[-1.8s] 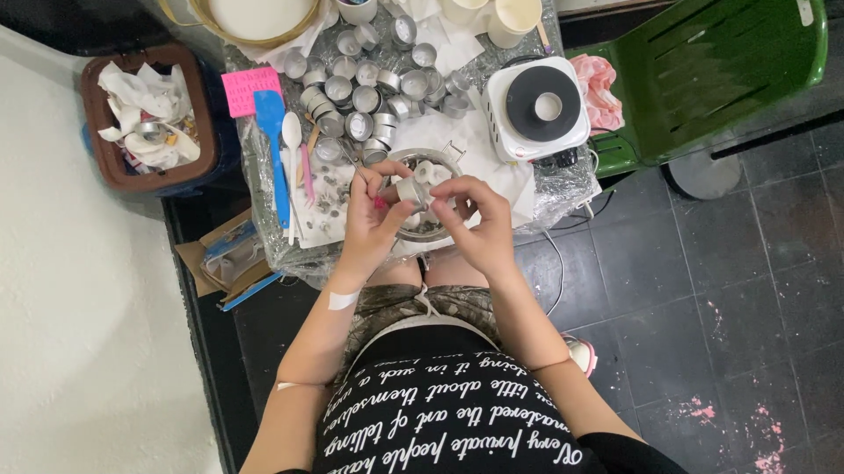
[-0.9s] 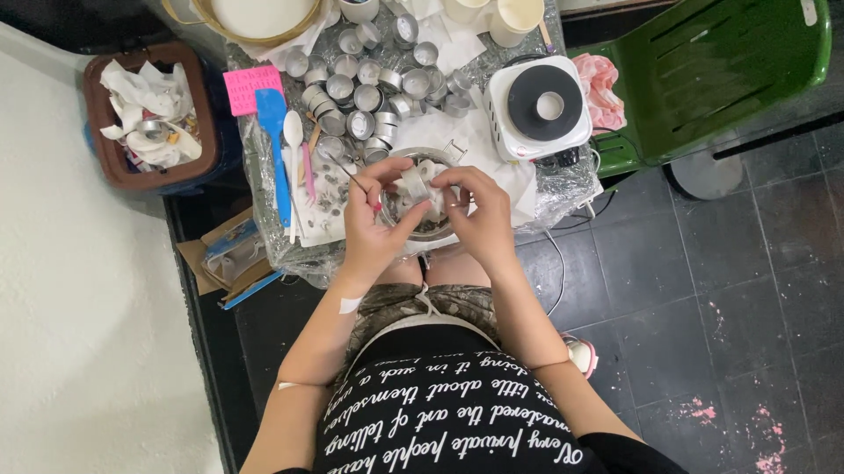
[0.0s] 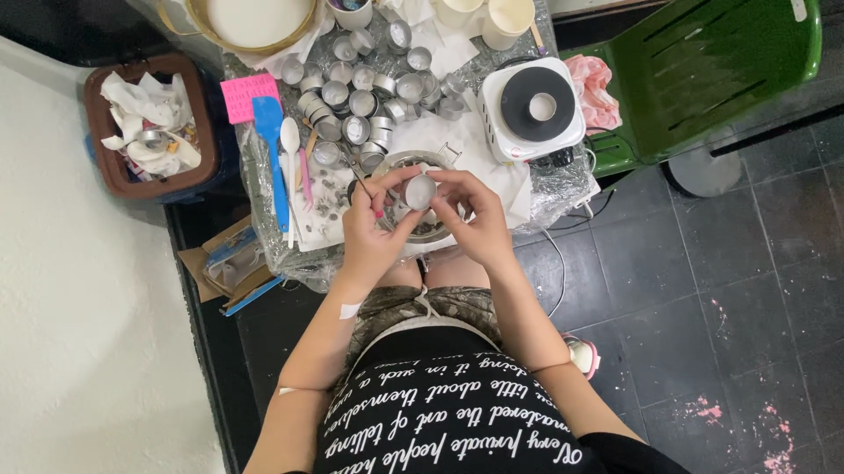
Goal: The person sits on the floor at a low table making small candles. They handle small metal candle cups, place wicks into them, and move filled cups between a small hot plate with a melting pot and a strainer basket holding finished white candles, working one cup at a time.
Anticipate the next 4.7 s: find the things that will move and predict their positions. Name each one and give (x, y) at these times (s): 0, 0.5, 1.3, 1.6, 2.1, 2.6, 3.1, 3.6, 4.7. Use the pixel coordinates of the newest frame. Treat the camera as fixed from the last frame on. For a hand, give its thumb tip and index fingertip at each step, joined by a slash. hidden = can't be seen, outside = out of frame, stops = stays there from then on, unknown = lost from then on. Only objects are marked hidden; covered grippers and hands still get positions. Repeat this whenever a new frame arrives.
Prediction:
small metal candle cup: (421, 192) (435, 187) (564, 78) (554, 78) stops
thin metal pick with pink handle: (368, 195) (389, 216) (377, 202) (385, 202) (386, 204) (386, 205) (385, 208) (385, 209) (435, 142)
left hand: (425, 207)/(381, 202) (417, 209)/(401, 202) (404, 207)/(399, 203) (388, 203)/(401, 207) (393, 207)/(398, 217) (392, 206)/(396, 217) (391, 207)/(394, 220) (392, 208)/(395, 222) (421, 155)/(432, 138)
right hand: (432, 203)/(430, 175) (445, 187)/(447, 180) (577, 73)/(585, 67) (608, 41)/(598, 50) (581, 86)/(576, 87) (557, 96)/(560, 93) (557, 99)/(558, 95) (560, 97)/(563, 94) (589, 110)/(589, 107)

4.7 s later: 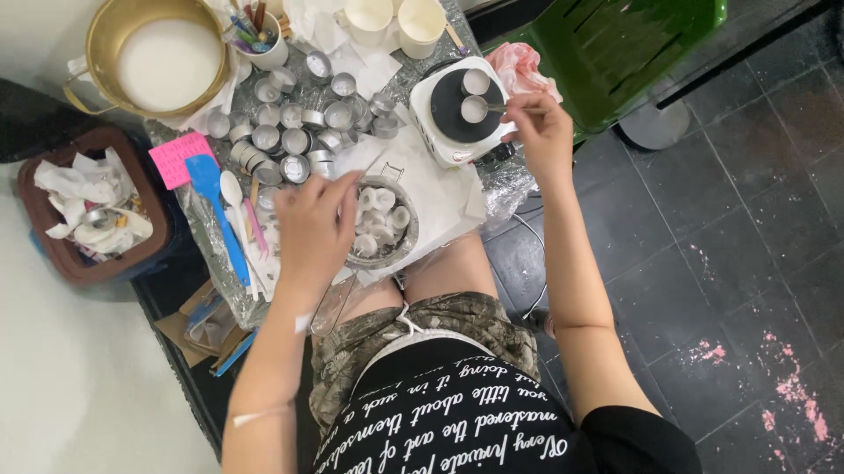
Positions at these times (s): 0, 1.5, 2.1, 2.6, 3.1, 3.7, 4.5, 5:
small metal candle cup: (473, 109) (474, 114) (474, 115) (474, 116) (473, 119) (462, 118) stops
metal tweezers: (505, 108) (494, 120) (494, 121) (494, 119) (493, 121) (484, 118) (524, 106) (490, 73)
thin metal pick with pink handle: (363, 176) hidden hidden hidden hidden hidden (343, 234) (312, 265)
left hand: (351, 192)/(358, 173) (460, 125)/(455, 127) (465, 121)/(459, 123) (464, 120)/(459, 124) (460, 121)/(456, 124) (449, 123)/(443, 123) (361, 225)/(361, 218) (331, 253)/(329, 247)
right hand: (512, 108)/(512, 104) (492, 121)/(499, 115) (492, 122)/(500, 116) (494, 121)/(500, 116) (493, 123)/(499, 117) (483, 121)/(490, 114) (522, 107)/(529, 98) (486, 77)/(494, 66)

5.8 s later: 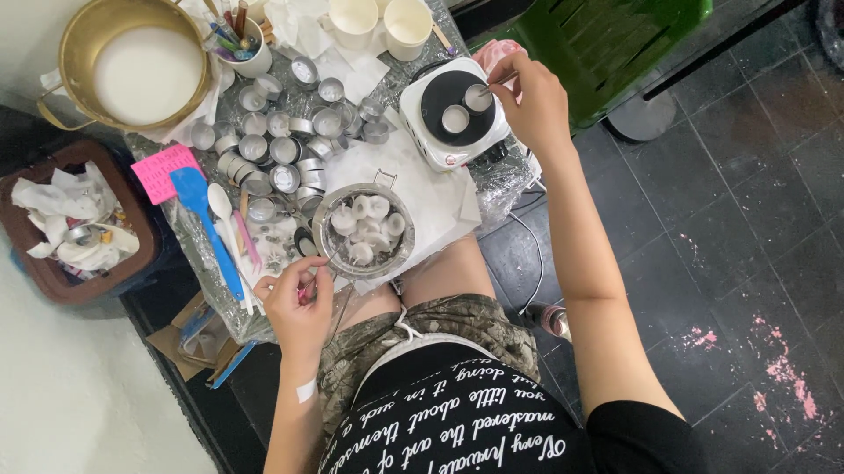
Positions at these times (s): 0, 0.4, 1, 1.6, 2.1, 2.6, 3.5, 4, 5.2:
metal tweezers: (496, 86) (493, 86) (492, 98) (472, 116) (473, 113) (476, 115) (476, 110) stops
right hand: (492, 88)/(497, 78) (488, 92)/(492, 81) (493, 99)/(502, 91) (468, 121)/(476, 111) (469, 120)/(475, 107) (472, 124)/(479, 111) (472, 118)/(477, 105) (474, 114)/(477, 96) (481, 106)/(483, 94)

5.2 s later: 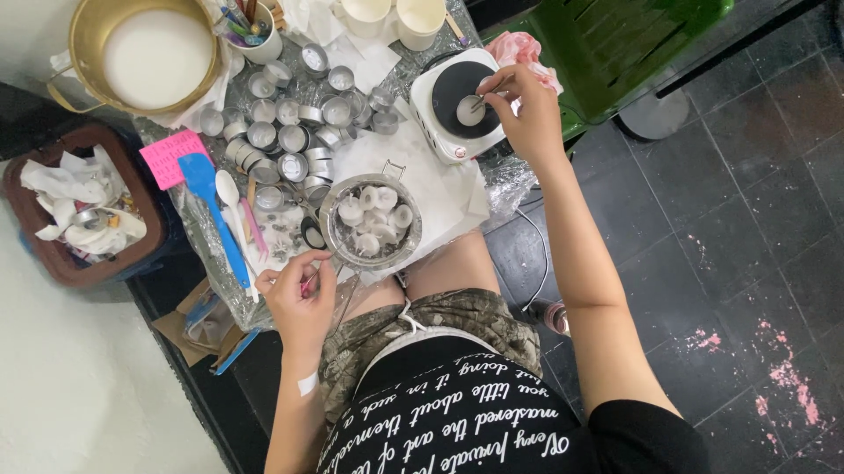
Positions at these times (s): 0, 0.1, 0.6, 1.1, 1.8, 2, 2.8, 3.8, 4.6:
metal tweezers: (488, 96) (489, 97) (505, 99) (497, 112) (501, 95) (530, 82) (514, 91) (512, 83) (506, 82)
right hand: (490, 96)/(493, 84) (489, 96)/(495, 84) (504, 102)/(506, 96) (497, 111)/(501, 104) (508, 95)/(514, 87) (535, 83)/(541, 73) (516, 94)/(518, 86) (513, 83)/(517, 74) (503, 80)/(506, 72)

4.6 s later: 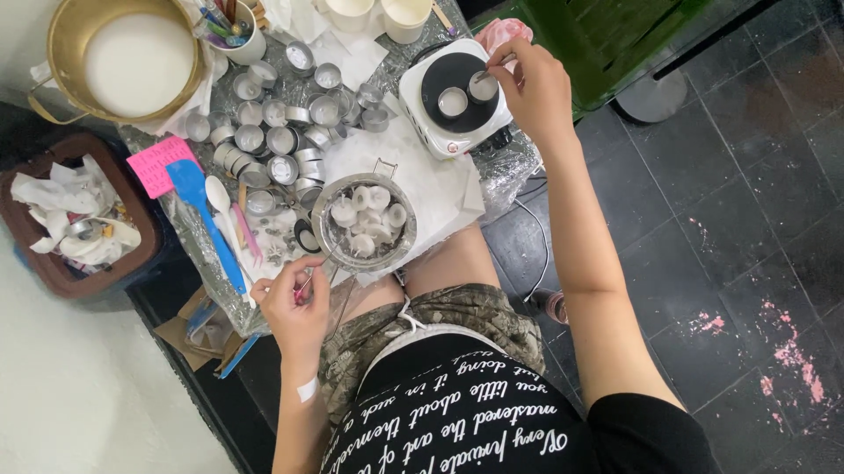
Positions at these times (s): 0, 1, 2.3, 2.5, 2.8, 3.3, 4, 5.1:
small metal candle cup: (452, 101) (452, 101) (455, 101) (454, 100) (454, 93) (455, 93) (455, 95) (401, 163)
metal tweezers: (496, 72) (503, 77) (468, 94) (472, 89) (476, 86) (478, 87) (480, 96) (430, 161)
right hand: (492, 71)/(495, 61) (502, 77)/(508, 68) (468, 94)/(468, 86) (478, 88)/(475, 80) (481, 86)/(479, 78) (482, 92)/(485, 80) (477, 100)/(490, 86) (433, 160)/(453, 149)

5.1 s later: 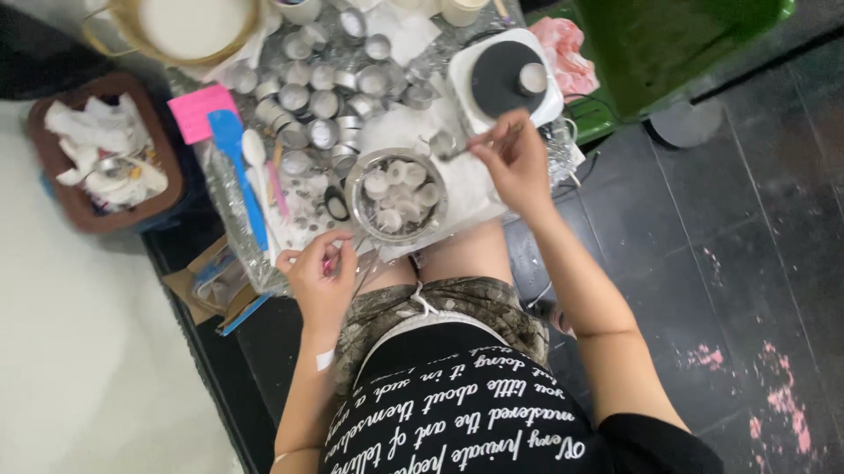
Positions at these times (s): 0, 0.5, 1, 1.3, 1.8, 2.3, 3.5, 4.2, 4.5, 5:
small metal candle cup: (443, 144) (416, 171) (413, 176) (416, 179) (417, 181) (421, 185) (402, 191) stops
metal tweezers: (472, 146) (442, 169) (440, 175) (441, 176) (441, 179) (445, 181) (432, 207) (416, 211) (417, 211) (428, 203)
thin metal pick with pink handle: (335, 257) (336, 254) (344, 256) (346, 257) (346, 257) (347, 258) (337, 262) (388, 211) (390, 210) (395, 204)
left hand: (352, 243)/(349, 238) (352, 243)/(349, 237) (359, 245)/(358, 240) (362, 245)/(359, 239) (361, 246)/(359, 239) (361, 247)/(359, 242) (349, 251)/(347, 246) (383, 222)/(381, 220) (387, 220)/(384, 214) (385, 218)/(385, 212)
right hand: (475, 146)/(497, 138) (455, 168)/(455, 166) (452, 175)/(452, 174) (453, 175)/(456, 172) (455, 176)/(455, 176) (461, 178)/(464, 176) (436, 205)/(442, 203) (436, 216)/(431, 218) (434, 219)/(430, 218) (440, 202)/(441, 207)

